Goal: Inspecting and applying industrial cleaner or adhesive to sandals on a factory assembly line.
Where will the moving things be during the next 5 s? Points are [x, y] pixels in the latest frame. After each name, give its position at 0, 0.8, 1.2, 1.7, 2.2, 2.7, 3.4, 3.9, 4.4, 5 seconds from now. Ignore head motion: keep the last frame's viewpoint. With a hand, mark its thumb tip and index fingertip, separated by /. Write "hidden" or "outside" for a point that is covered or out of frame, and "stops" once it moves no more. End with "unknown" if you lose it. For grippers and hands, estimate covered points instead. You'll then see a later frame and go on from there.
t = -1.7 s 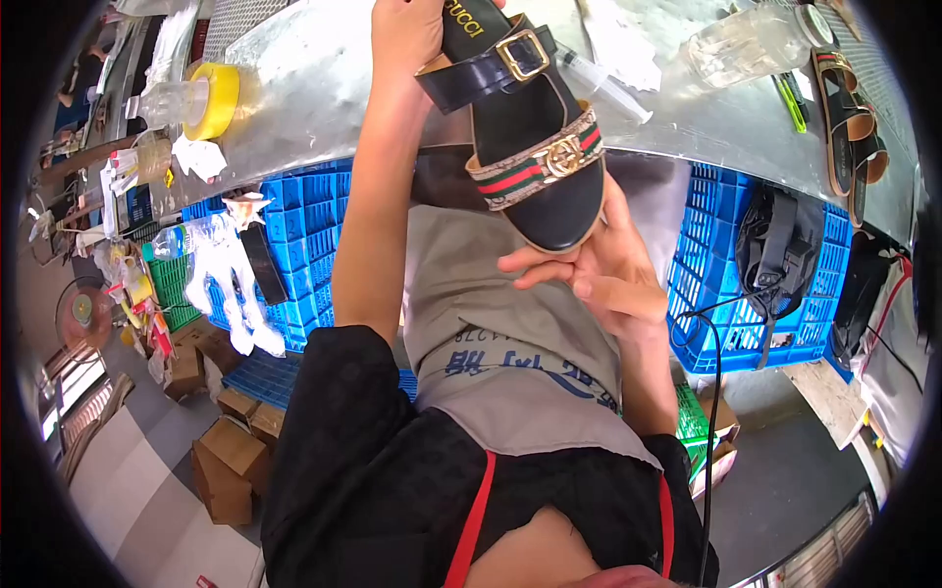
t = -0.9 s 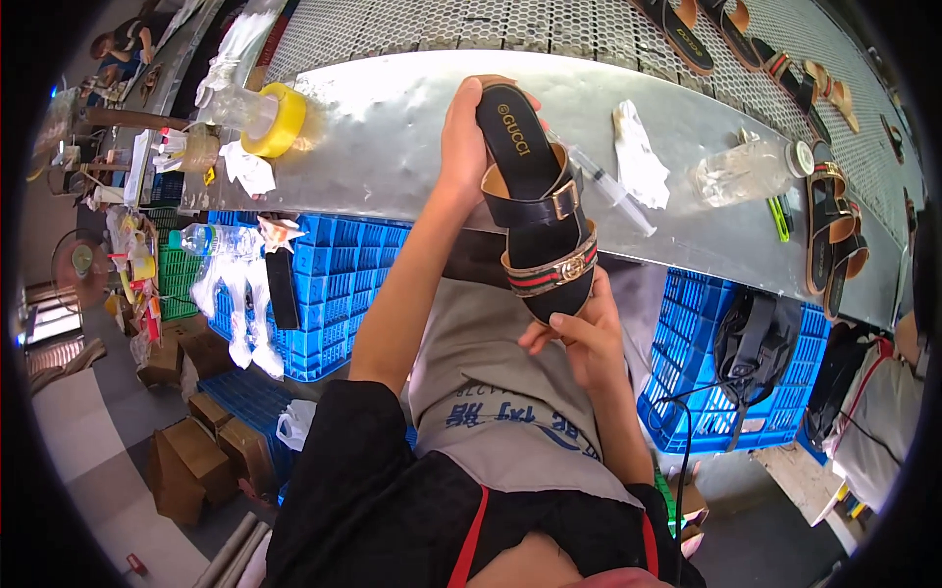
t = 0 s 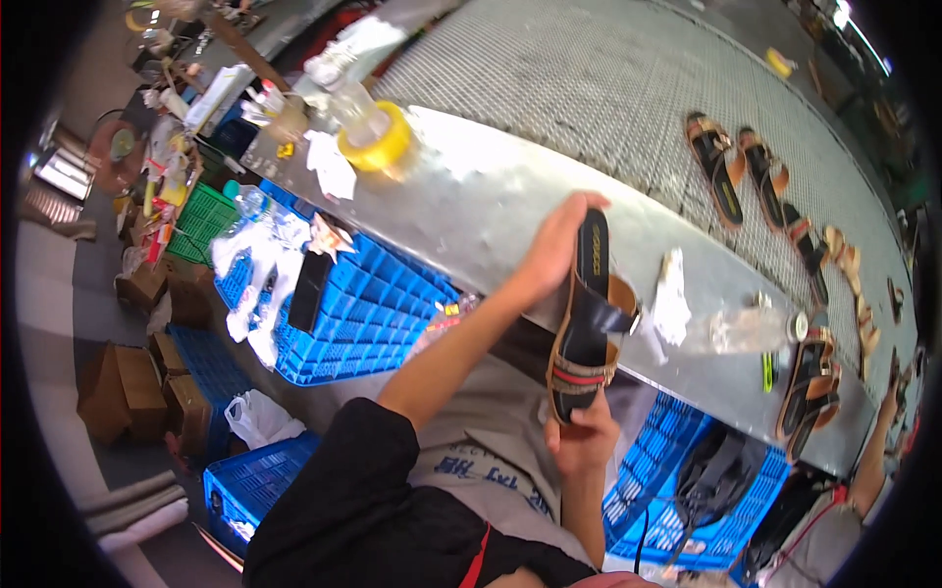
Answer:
black sandal with striped strap and gold buckle: [589, 316] [635, 110] [628, 115] [622, 105] [617, 97] [613, 95] [611, 67] [579, 39] stops
black sandal with striped strap and gold buckle: [717, 168] [717, 168] [717, 168] [717, 168] [717, 168] [717, 168] [717, 168] [683, 142] [802, 257] [603, 353]
left hand: [579, 196]/[604, 206] [541, 85]/[534, 87] [599, 171]/[593, 144] [624, 150]/[622, 131] [615, 149]/[613, 124] [618, 151]/[616, 127] [614, 109]/[611, 90] [683, 142]/[685, 121] [615, 145]/[649, 117] [553, 202]/[618, 211]
right hand: [581, 414]/[570, 370] [557, 414]/[551, 377] [550, 394]/[539, 381] [554, 392]/[541, 381] [559, 392]/[546, 381] [563, 393]/[552, 382] [567, 392]/[555, 380] [574, 391]/[562, 378] [594, 410]/[597, 388] [566, 430]/[572, 390]

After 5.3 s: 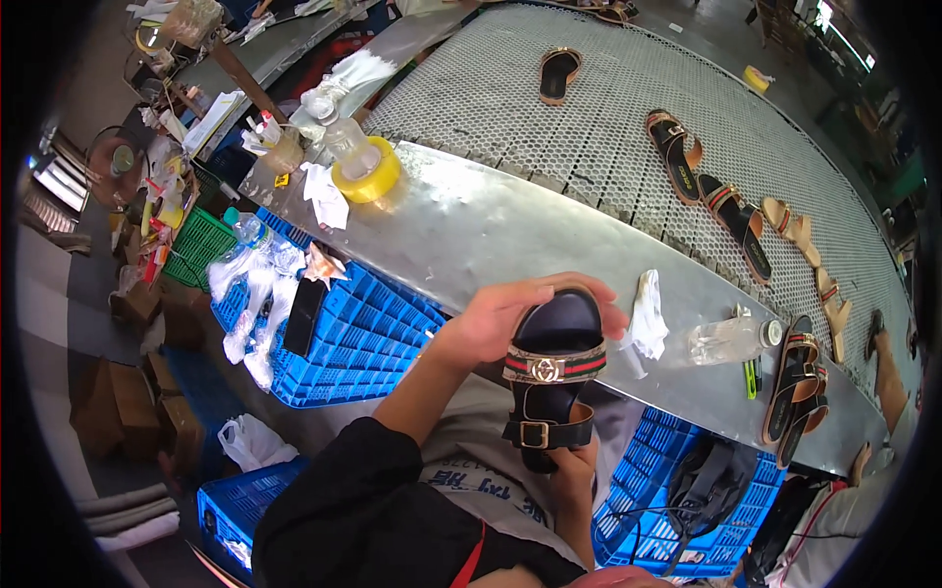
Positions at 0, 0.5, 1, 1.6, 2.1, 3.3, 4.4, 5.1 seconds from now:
black sandal with striped strap and gold buckle: [553, 382] [571, 383] [576, 372] [593, 364] [582, 322] [551, 45] [479, 47] [479, 47]
black sandal with striped strap and gold buckle: [676, 154] [676, 154] [676, 154] [676, 154] [676, 154] [676, 154] [640, 121] [630, 225]
left hand: [551, 273]/[611, 297] [609, 282]/[623, 305] [606, 248]/[625, 280] [560, 197]/[658, 262] [552, 168]/[603, 204] [524, 59]/[519, 69] [617, 111]/[611, 97] [558, 234]/[559, 193]
right hand: [543, 441]/[548, 401] [557, 429]/[560, 404] [561, 417]/[569, 396] [563, 428]/[577, 387] [634, 395]/[583, 338] [536, 314]/[538, 290] [524, 336]/[527, 315] [629, 321]/[641, 271]

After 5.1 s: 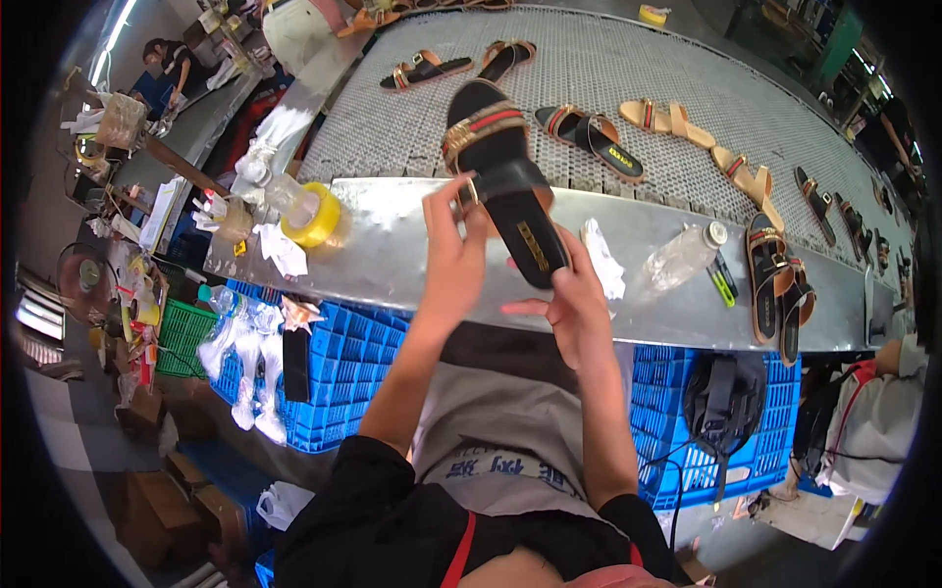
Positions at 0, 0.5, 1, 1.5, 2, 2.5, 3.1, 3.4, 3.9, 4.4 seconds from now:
black sandal with striped strap and gold buckle: [505, 184] [509, 271] [503, 287] [490, 287] [481, 289] [448, 215] [420, 84] stops
black sandal with striped strap and gold buckle: [590, 141] [590, 141] [590, 141] [590, 141] [590, 141] [590, 141] [590, 141] [536, 139] [506, 156] [520, 248]
left hand: [477, 218]/[466, 182] [484, 266]/[474, 230] [480, 287]/[482, 246] [493, 286]/[484, 240] [423, 221]/[473, 205] [418, 137]/[446, 140] [510, 154]/[513, 161] [518, 127]/[503, 116] [459, 171]/[454, 149] [497, 237]/[453, 179]
right hand: [563, 270]/[563, 223] [557, 374]/[531, 279] [521, 370]/[518, 299] [531, 366]/[507, 300] [522, 386]/[524, 323] [486, 318]/[484, 272] [497, 309]/[490, 295] [491, 320]/[483, 309] [550, 286]/[577, 246] [513, 333]/[519, 301]

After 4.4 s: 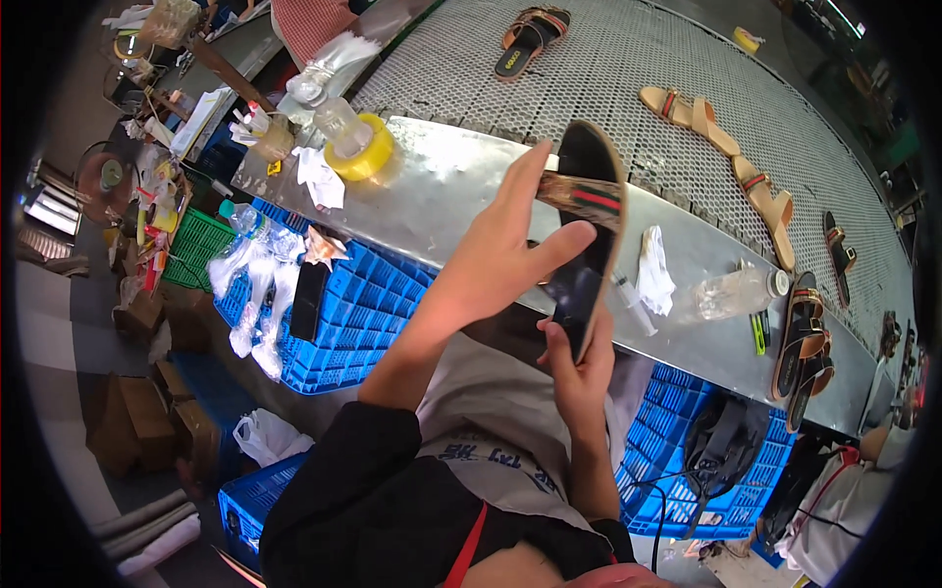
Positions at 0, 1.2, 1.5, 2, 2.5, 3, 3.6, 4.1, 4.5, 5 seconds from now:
black sandal with striped strap and gold buckle: [586, 240] [585, 310] [582, 305] [582, 305] [605, 326] [590, 315] [602, 292] [575, 290] [582, 395] [568, 410]
left hand: [581, 226]/[542, 149] [557, 239]/[579, 217] [555, 216]/[574, 210] [549, 180]/[592, 182] [581, 187]/[585, 203] [552, 185]/[603, 186] [587, 160]/[629, 168] [499, 159]/[536, 165] [563, 314]/[600, 312] [578, 345]/[599, 345]
right hand: [557, 327]/[571, 295] [560, 400]/[569, 362] [558, 399]/[569, 360] [597, 389]/[549, 369] [620, 375]/[581, 350] [607, 395]/[571, 367] [620, 389]/[593, 315] [611, 377]/[627, 331] [617, 336]/[606, 317] [603, 356]/[585, 345]

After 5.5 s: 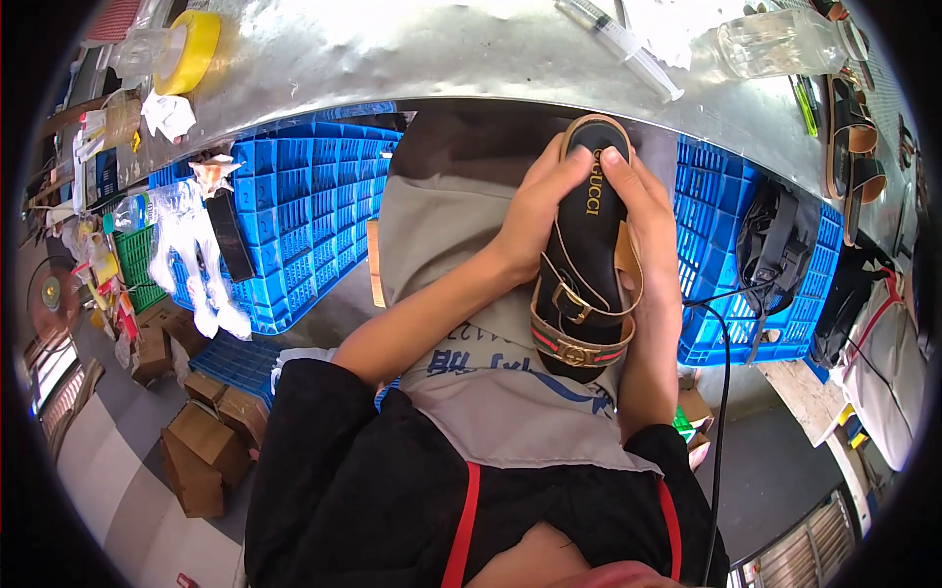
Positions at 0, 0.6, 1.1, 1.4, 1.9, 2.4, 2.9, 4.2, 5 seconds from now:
black sandal with striped strap and gold buckle: [587, 253] [622, 273] [545, 271] [573, 260] [617, 294] [585, 277] [631, 279] [587, 276] [630, 259]
left hand: [580, 145]/[608, 140] [601, 139]/[610, 146] [590, 132]/[603, 144] [596, 138]/[603, 137] [661, 207]/[688, 157] [633, 160]/[667, 144] [607, 163]/[636, 157] [634, 136]/[640, 152] [631, 157]/[637, 152]
right hand: [615, 150]/[585, 146] [620, 144]/[596, 149] [598, 142]/[573, 141] [610, 140]/[581, 127] [675, 214]/[642, 148] [639, 195]/[609, 136] [645, 167]/[615, 160] [636, 161]/[613, 156] [642, 158]/[615, 149]

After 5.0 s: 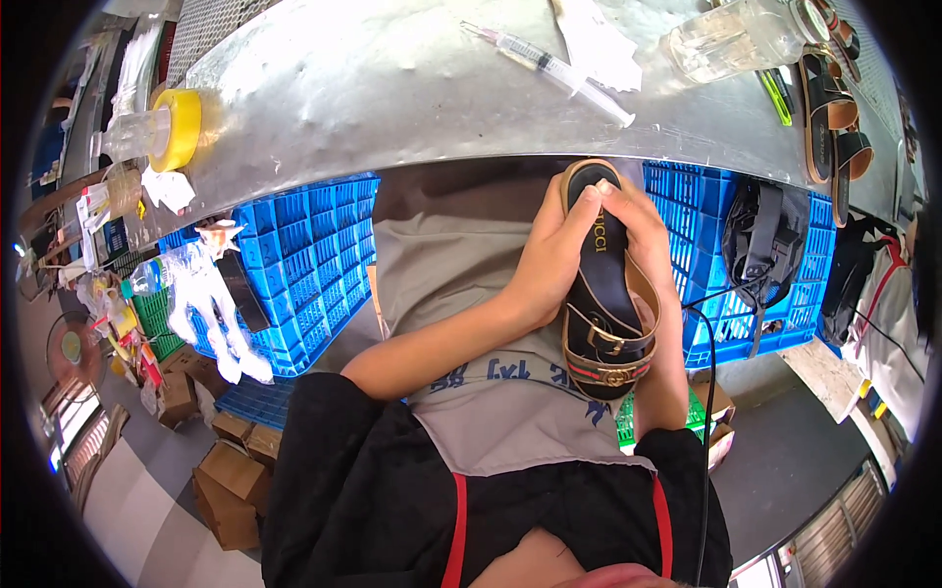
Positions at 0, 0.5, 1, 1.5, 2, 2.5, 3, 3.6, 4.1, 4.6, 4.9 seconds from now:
black sandal with striped strap and gold buckle: [605, 284] [626, 300] [601, 310] [604, 312] [594, 334] [591, 291] [536, 327] [516, 344] [538, 358] [547, 361] [544, 381]
left hand: [594, 187]/[603, 178] [594, 186]/[606, 184] [595, 172]/[604, 178] [636, 217]/[660, 169] [656, 246]/[691, 204] [631, 182]/[660, 174] [665, 133]/[653, 283] [665, 52]/[688, 281] [713, 377]/[633, 349] [702, 44]/[744, 277] [816, 136]/[714, 324]
right hand: [607, 185]/[582, 177] [613, 184]/[587, 185] [604, 207]/[592, 198] [655, 211]/[623, 163] [657, 267]/[643, 191] [638, 222]/[618, 164] [558, 242]/[510, 229] [516, 257]/[476, 236] [546, 253]/[515, 242] [543, 299]/[533, 276] [541, 301]/[533, 265]

